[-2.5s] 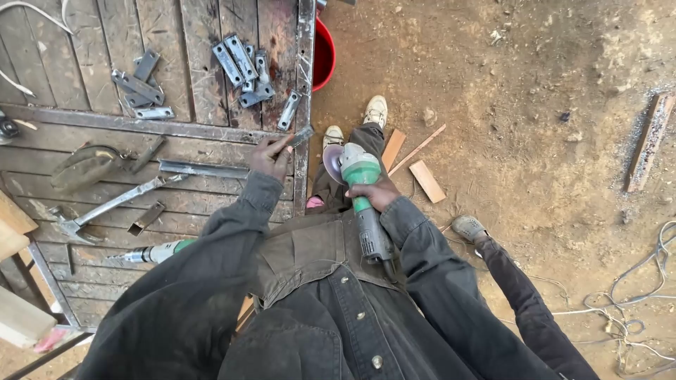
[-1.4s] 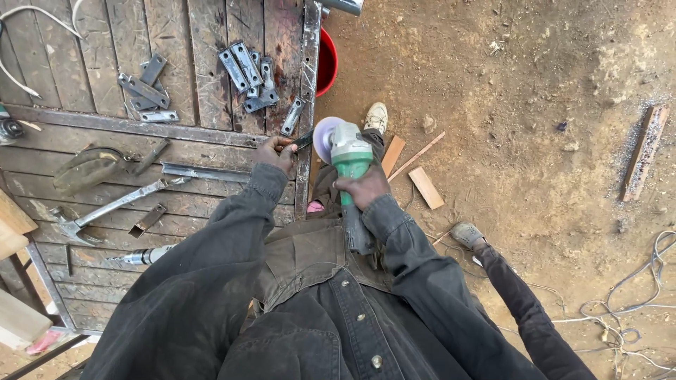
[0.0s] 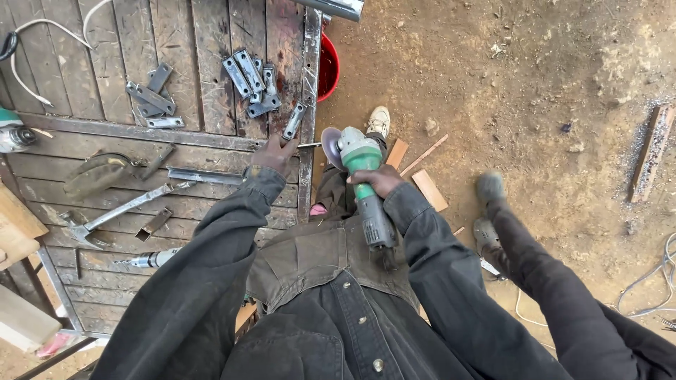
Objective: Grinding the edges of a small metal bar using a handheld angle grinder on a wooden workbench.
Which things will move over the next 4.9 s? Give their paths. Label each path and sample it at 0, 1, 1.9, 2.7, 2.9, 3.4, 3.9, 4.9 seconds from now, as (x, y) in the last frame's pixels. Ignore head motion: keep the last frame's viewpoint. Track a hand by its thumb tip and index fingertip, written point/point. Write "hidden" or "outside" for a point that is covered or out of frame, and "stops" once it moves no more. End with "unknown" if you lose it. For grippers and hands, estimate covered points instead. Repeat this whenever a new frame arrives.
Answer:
green and grey angle grinder: (364, 185) (364, 186) (351, 180) (355, 184) (363, 192) (361, 193) (372, 199) (371, 195)
small metal bar with holes: (303, 146) (305, 140) (301, 142) (300, 146) (303, 153) (300, 151) (173, 139) (160, 118)
left hand: (294, 158)/(289, 150) (297, 155)/(292, 153) (296, 146)/(295, 143) (286, 154)/(290, 151) (291, 152)/(290, 157) (289, 155)/(293, 147) (189, 130)/(165, 133) (318, 140)/(305, 132)
right hand: (350, 180)/(361, 177) (345, 179)/(358, 175) (330, 179)/(346, 172) (336, 171)/(350, 164) (345, 189)/(364, 176) (345, 189)/(355, 184) (350, 197)/(367, 193) (353, 194)/(368, 191)

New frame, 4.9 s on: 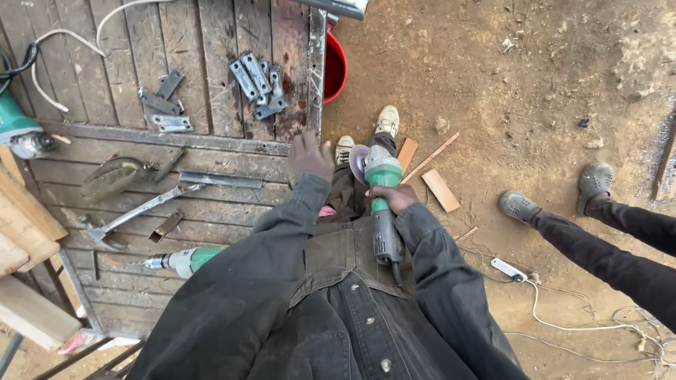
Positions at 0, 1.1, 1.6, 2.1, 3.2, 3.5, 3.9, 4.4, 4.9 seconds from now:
green and grey angle grinder: (382, 197) (399, 197) (384, 192) (368, 194) (371, 182) (367, 182) (379, 182) (373, 188) (372, 184)
small metal bar with holes: (270, 109) (270, 109) (315, 144) (317, 144) (318, 140) (315, 143) (320, 142) (319, 138) (312, 147)
left hand: (329, 143)/(315, 135) (275, 120)/(256, 106) (313, 156)/(313, 161) (308, 149)/(309, 155) (302, 147)/(306, 138) (301, 146)/(306, 135) (307, 147)/(307, 140) (307, 145)/(309, 136) (301, 147)/(306, 142)
right hand: (363, 197)/(378, 194) (375, 196)/(388, 195) (362, 189)/(376, 187) (344, 191)/(360, 186) (353, 176)/(369, 169) (349, 178)/(360, 173) (360, 176)/(367, 175) (358, 181)/(360, 180) (353, 180)/(366, 175)

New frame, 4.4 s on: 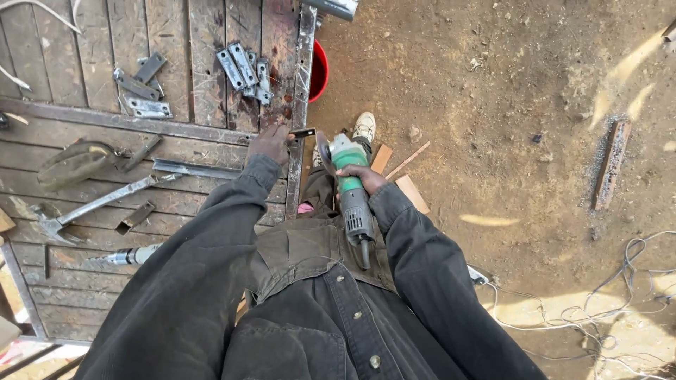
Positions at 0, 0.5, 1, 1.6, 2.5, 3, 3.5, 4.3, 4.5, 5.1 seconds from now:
green and grey angle grinder: (351, 184) (350, 179) (347, 179) (337, 192) (346, 182) (349, 179) (360, 173) (356, 173) (348, 183) (353, 194)
left hand: (285, 141)/(288, 132) (280, 142)/(285, 138) (289, 139)/(285, 131) (286, 140)/(283, 135) (289, 137)/(283, 135) (289, 140)/(280, 137) (285, 135)/(280, 137) (278, 134)/(278, 137) (280, 132)/(279, 135) (286, 127)/(283, 136)
right hand: (336, 176)/(338, 176) (332, 174)/(344, 172) (331, 178)/(347, 172) (315, 186)/(334, 181) (328, 177)/(337, 176) (334, 174)/(345, 171) (344, 171)/(353, 170) (338, 171)/(342, 169) (331, 176)/(334, 173) (339, 189)/(349, 187)

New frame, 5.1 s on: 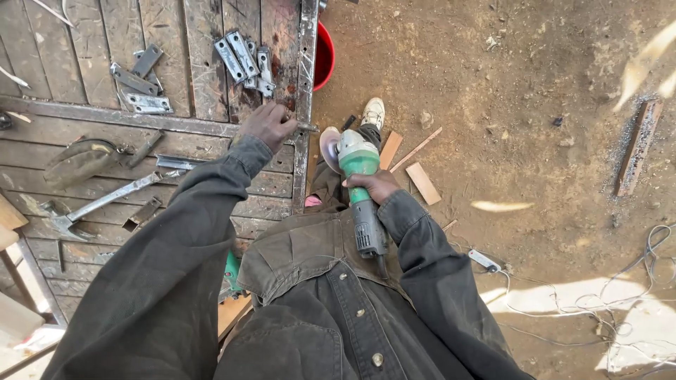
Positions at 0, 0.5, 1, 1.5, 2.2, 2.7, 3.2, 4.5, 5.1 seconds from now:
green and grey angle grinder: (361, 188) (361, 169) (368, 184) (367, 174) (360, 175) (361, 180) (361, 176) (368, 179) (352, 193)
small metal bar with holes: (302, 127) (301, 124) (282, 128) (302, 127) (303, 125) (301, 129) (301, 132) stops
left hand: (291, 119)/(288, 128) (291, 115)/(286, 122) (290, 134)/(281, 130) (301, 136)/(298, 131) (295, 133)/(291, 123) (289, 139)/(289, 134) (291, 136)/(290, 133) (299, 133)/(299, 124) (298, 138)/(295, 133)
right hand: (346, 184)/(356, 180) (341, 166)/(357, 161) (347, 180)/(359, 178) (348, 171)/(360, 170) (337, 175)/(355, 167) (348, 176)/(359, 173) (348, 171)/(359, 169) (348, 174)/(358, 174) (333, 187)/(350, 178)

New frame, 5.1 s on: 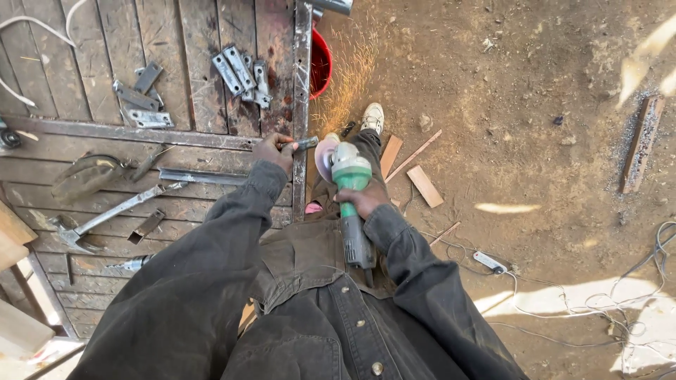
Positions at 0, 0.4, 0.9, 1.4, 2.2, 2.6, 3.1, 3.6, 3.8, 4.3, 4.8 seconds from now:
green and grey angle grinder: (352, 199) (348, 192) (355, 193) (359, 194) (364, 185) (361, 190) (351, 191) (350, 199) (347, 192) (349, 183) (357, 185)
right hand: (332, 194)/(349, 185) (333, 189)/(347, 184) (339, 189)/(349, 184) (345, 188)/(358, 183) (346, 183)/(352, 181) (344, 185)/(345, 185) (332, 188)/(342, 183) (327, 191)/(345, 186) (327, 190)/(346, 186) (327, 177)/(344, 166) (339, 178)/(350, 174)

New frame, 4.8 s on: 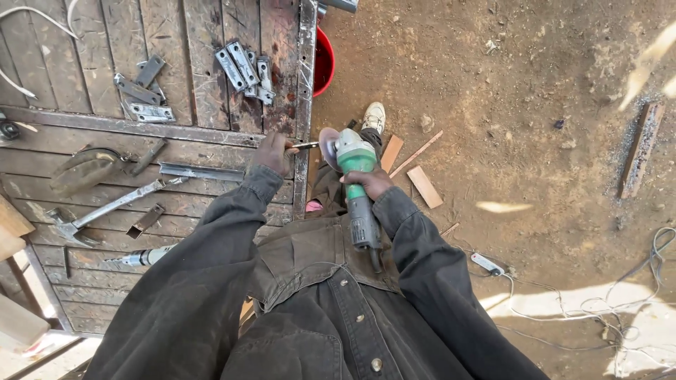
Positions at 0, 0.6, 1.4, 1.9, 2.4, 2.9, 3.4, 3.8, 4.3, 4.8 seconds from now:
green and grey angle grinder: (358, 185) (361, 197) (372, 197) (367, 187) (359, 196) (355, 198) (353, 184) (359, 182) (364, 180) (355, 179)
small metal bar with holes: (301, 146) (250, 144) (146, 83) stops
small metal bar with holes: (230, 70) (230, 70) (230, 71) (307, 143) (309, 144) (310, 143) (301, 140) stops
left hand: (298, 148)/(288, 145) (266, 137)/(259, 141) (240, 84)/(231, 89) (307, 154)/(302, 150) (307, 153)/(302, 150) (307, 152)/(302, 149) (301, 148)/(291, 141) (299, 151)/(290, 146) (289, 148)/(292, 140) (290, 148)/(291, 143)
right hand: (340, 178)/(350, 173) (343, 195)/(354, 190) (356, 193)/(364, 192) (346, 186)/(358, 183) (337, 192)/(357, 179) (336, 196)/(354, 187) (334, 177)/(344, 170) (340, 179)/(348, 174) (346, 174)/(356, 174) (339, 170)/(338, 171)

